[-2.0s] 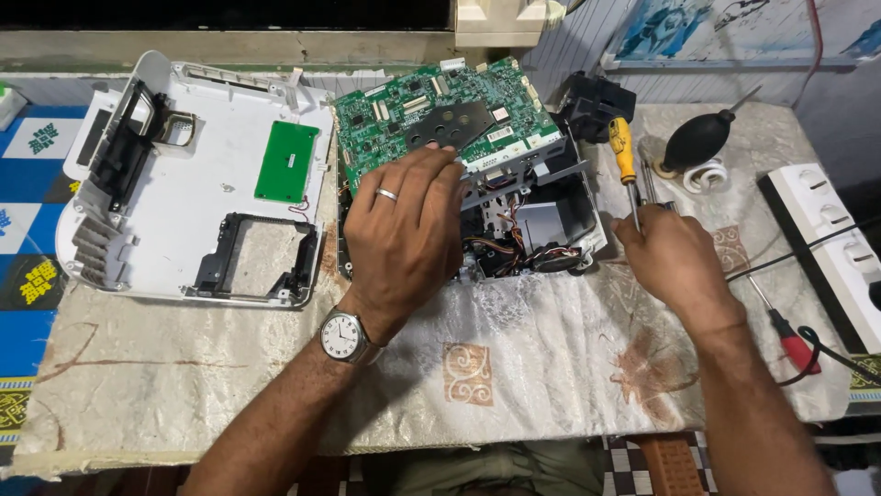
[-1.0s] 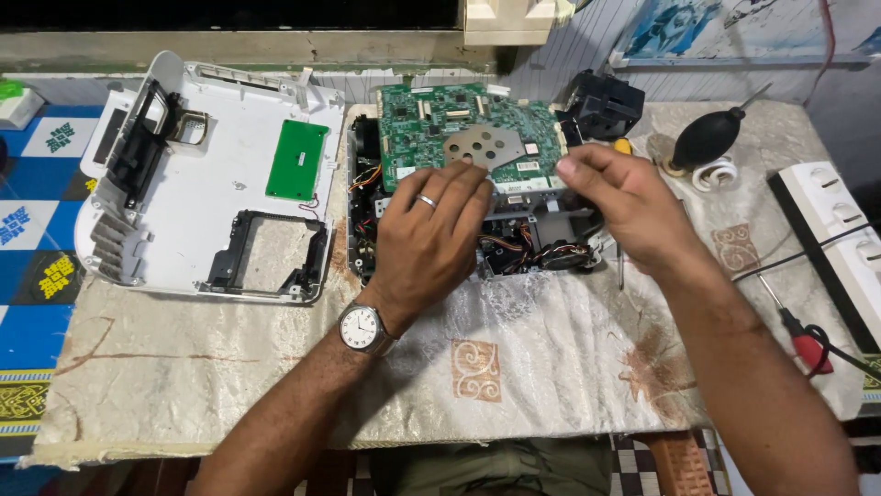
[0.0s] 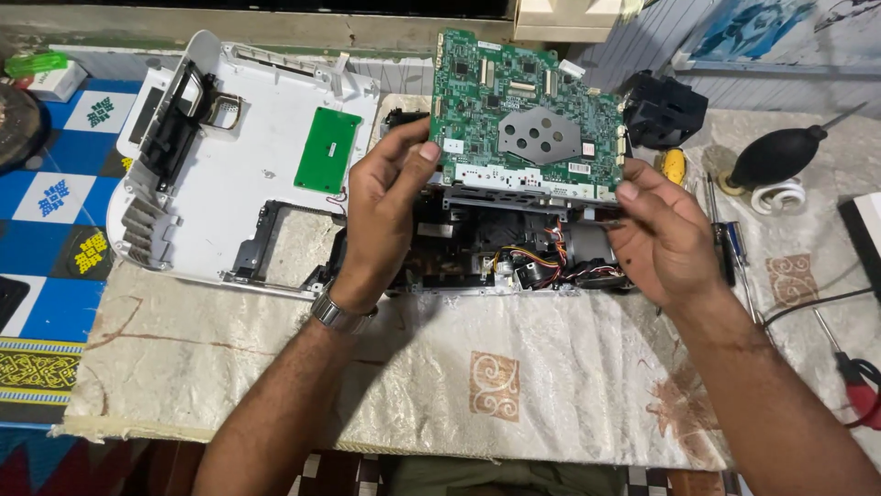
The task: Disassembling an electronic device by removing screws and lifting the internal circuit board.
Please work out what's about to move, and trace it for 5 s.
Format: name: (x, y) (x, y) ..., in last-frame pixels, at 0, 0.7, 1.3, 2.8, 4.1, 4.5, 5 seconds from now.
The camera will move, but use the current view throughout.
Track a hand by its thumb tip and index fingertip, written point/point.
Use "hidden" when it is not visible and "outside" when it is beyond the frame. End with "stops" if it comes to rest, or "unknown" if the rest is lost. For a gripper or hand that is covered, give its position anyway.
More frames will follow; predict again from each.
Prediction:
green main circuit board with metal plate: (527, 121) (524, 124) (464, 106) (478, 170) (478, 206) (473, 211) (479, 213)
left hand: (431, 146)/(439, 117) (440, 163)/(439, 143) (381, 144)/(372, 122) (397, 183)/(390, 172) (408, 237)/(401, 221) (415, 236)/(390, 231) (414, 229)/(404, 223)
right hand: (627, 187)/(615, 172) (604, 204)/(618, 180) (594, 196)/(593, 155) (567, 229)/(568, 213) (576, 244)/(567, 213) (553, 244)/(557, 213) (553, 224)/(561, 227)

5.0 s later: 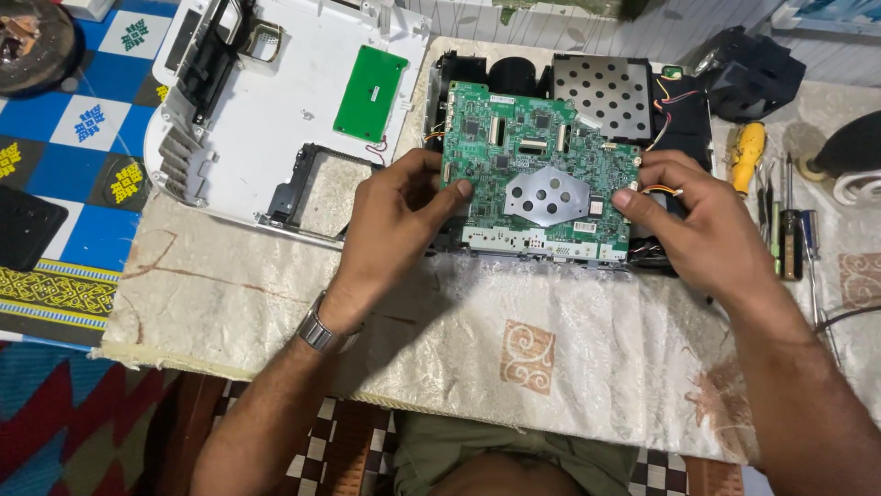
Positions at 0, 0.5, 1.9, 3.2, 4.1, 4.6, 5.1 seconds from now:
left hand: (466, 186)/(454, 180) (460, 185)/(456, 154) (458, 253)/(411, 204) (462, 264)/(403, 202) (465, 287)/(470, 274) (462, 174)/(451, 162) (453, 175)/(446, 166)
right hand: (620, 194)/(625, 198) (630, 186)/(654, 225) (639, 176)/(655, 206) (638, 176)/(651, 205) (634, 179)/(644, 209) (631, 179)/(626, 199) (619, 177)/(616, 198)

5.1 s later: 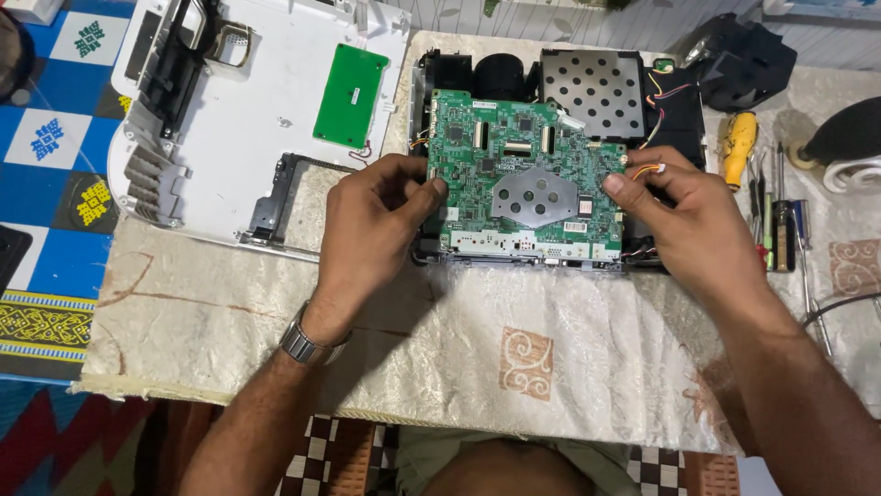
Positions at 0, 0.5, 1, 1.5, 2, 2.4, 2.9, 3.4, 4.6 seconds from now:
left hand: (439, 184)/(432, 173) (438, 182)/(433, 175) (434, 183)/(428, 176) (432, 182)/(424, 181) (431, 178)/(428, 183) (385, 167)/(397, 154) (449, 174)/(433, 164) (444, 173)/(425, 176) (441, 185)/(431, 179)
right hand: (611, 180)/(608, 201) (609, 174)/(602, 200) (606, 168)/(605, 194) (593, 182)/(608, 197) (595, 188)/(606, 176) (597, 184)/(609, 176) (637, 168)/(613, 176) (634, 222)/(659, 165) (611, 230)/(625, 227)

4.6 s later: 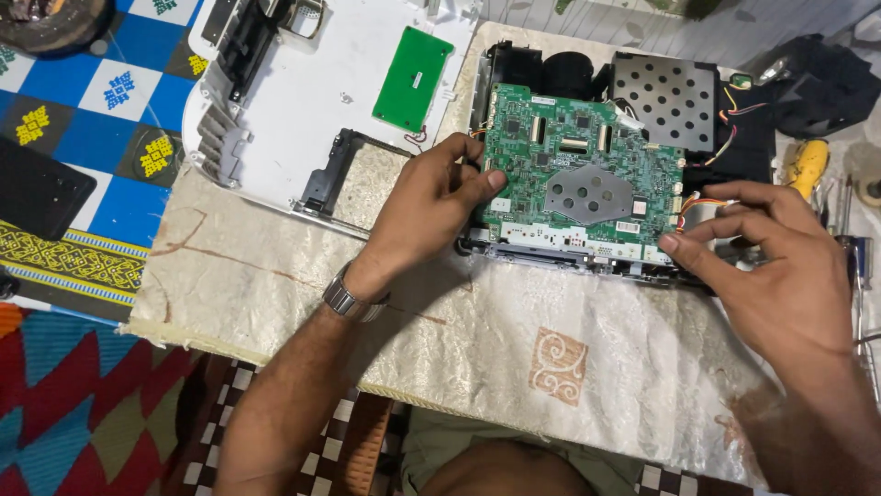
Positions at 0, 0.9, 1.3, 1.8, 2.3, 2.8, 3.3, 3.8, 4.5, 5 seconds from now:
left hand: (501, 177)/(490, 170) (498, 174)/(479, 176) (503, 180)/(492, 159) (501, 175)/(490, 152) (505, 178)/(491, 158) (505, 180)/(488, 174) (503, 179)/(487, 180) (503, 180)/(485, 177) (500, 168)/(487, 182) (492, 127)/(483, 134)
right hand: (669, 243)/(685, 240) (669, 265)/(684, 258) (663, 274)/(680, 269) (669, 275)/(689, 274) (659, 277)/(677, 276) (659, 279)/(670, 270) (657, 287)/(676, 283) (661, 276)/(669, 270) (744, 240)/(751, 234) (641, 104)/(617, 72)

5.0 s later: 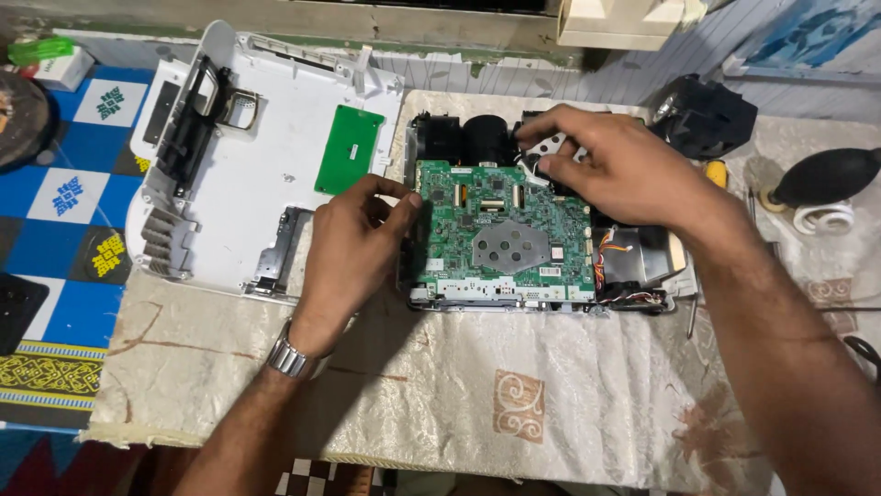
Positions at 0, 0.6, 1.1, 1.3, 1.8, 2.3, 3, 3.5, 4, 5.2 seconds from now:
orange and yellow wire bundle with connector: (410, 194) (408, 192) (404, 193) (406, 192) (410, 184) (415, 165) (433, 175) stops
left hand: (416, 199)/(411, 204) (390, 190)/(405, 187) (404, 209)/(410, 182) (403, 210)/(410, 178) (411, 194)/(416, 181) (411, 154)/(414, 151) (415, 144)/(418, 125) (410, 188)/(412, 169) (421, 198)/(415, 180) (416, 198)/(418, 178)
right hand: (541, 166)/(518, 139) (526, 139)/(520, 133) (474, 181)/(468, 170) (481, 180)/(474, 170) (478, 185)/(473, 173) (474, 191)/(468, 177) (471, 176)/(466, 172) (464, 171)/(463, 173) (451, 157)/(449, 152) (432, 143)/(447, 135)

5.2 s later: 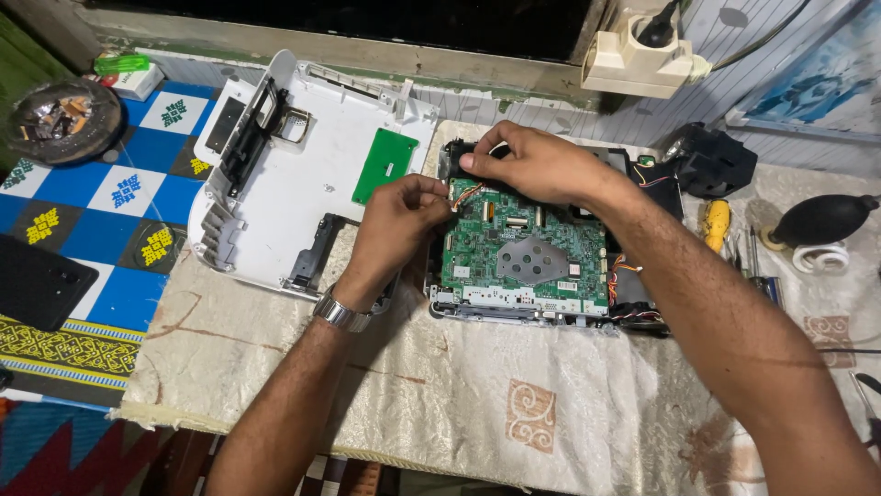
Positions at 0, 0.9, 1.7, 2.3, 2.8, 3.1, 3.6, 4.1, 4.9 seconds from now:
right hand: (471, 161)/(481, 156) (464, 165)/(476, 158) (454, 156)/(478, 162) (455, 151)/(476, 165) (458, 139)/(475, 165) (459, 139)/(476, 164) (459, 134)/(480, 166) (466, 133)/(483, 163) (468, 156)/(505, 176)

